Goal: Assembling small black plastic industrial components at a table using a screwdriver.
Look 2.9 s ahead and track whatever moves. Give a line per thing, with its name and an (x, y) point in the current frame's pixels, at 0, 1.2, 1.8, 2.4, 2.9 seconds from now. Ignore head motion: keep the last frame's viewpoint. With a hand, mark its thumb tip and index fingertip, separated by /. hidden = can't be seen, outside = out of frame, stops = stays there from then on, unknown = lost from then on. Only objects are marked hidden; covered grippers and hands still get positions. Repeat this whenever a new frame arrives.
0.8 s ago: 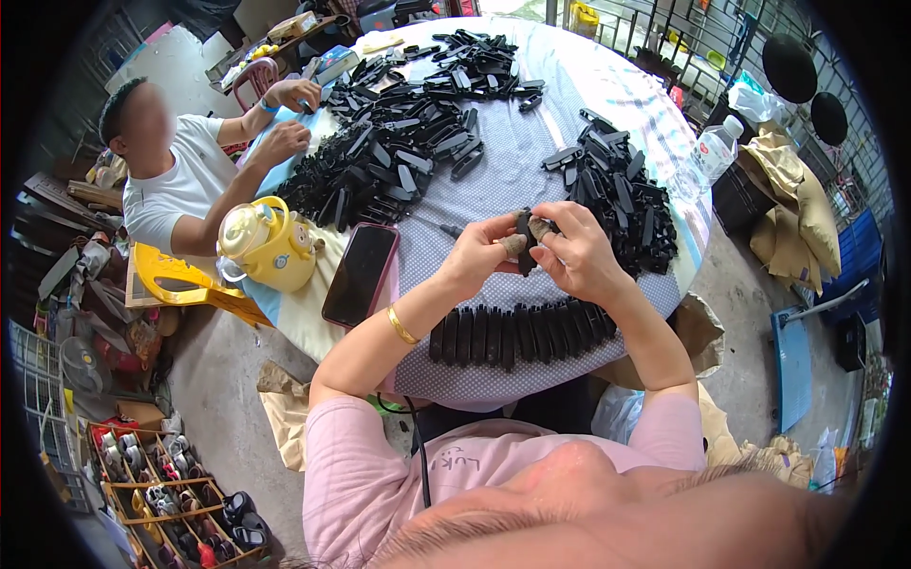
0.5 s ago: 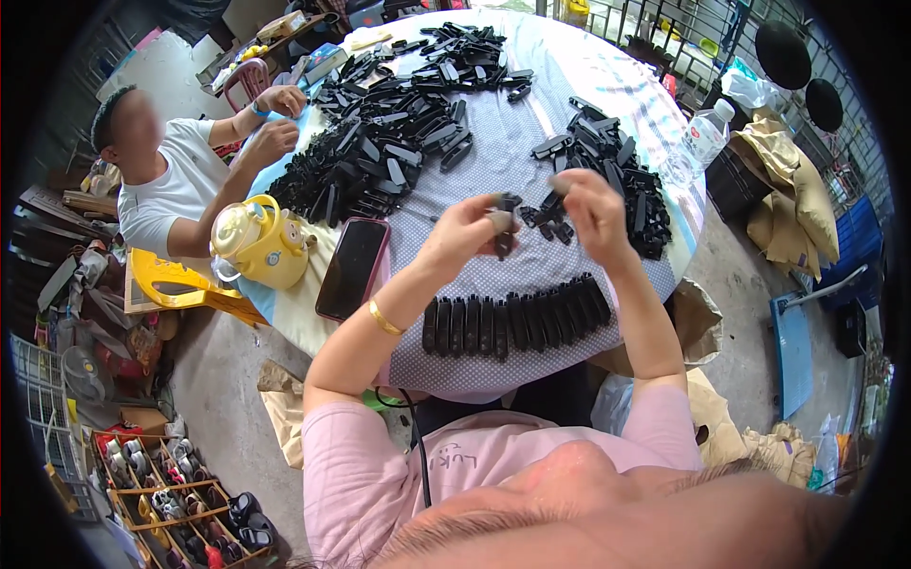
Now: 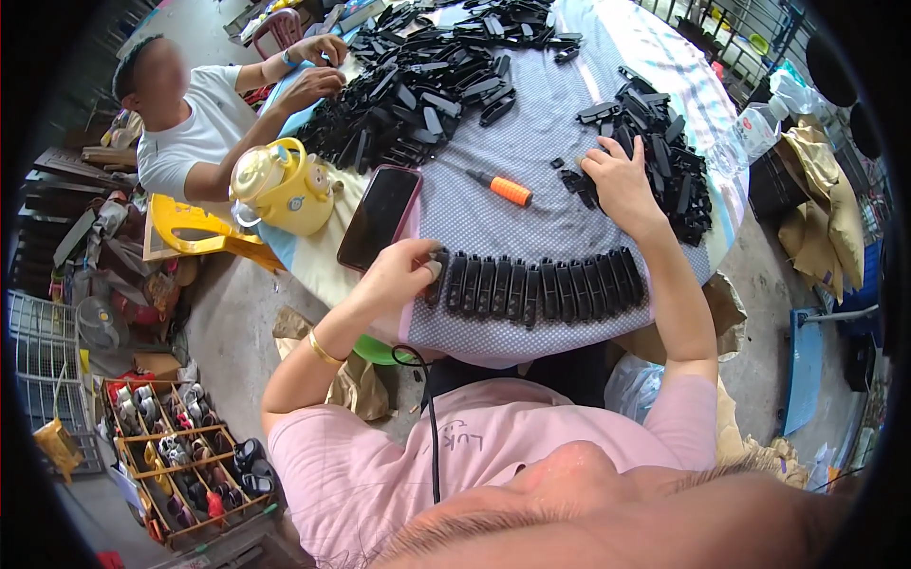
long black plastic component: hidden (528, 181) (548, 200) (541, 199) (612, 178)
left hand: (434, 267)/(441, 250) (524, 174)/(546, 169) (545, 199)/(557, 176) (542, 199)/(552, 170) (560, 234)/(570, 172)
right hand: (603, 176)/(585, 162) (573, 191)/(574, 183) (565, 197)/(569, 186) (556, 209)/(555, 191) (612, 207)/(614, 176)

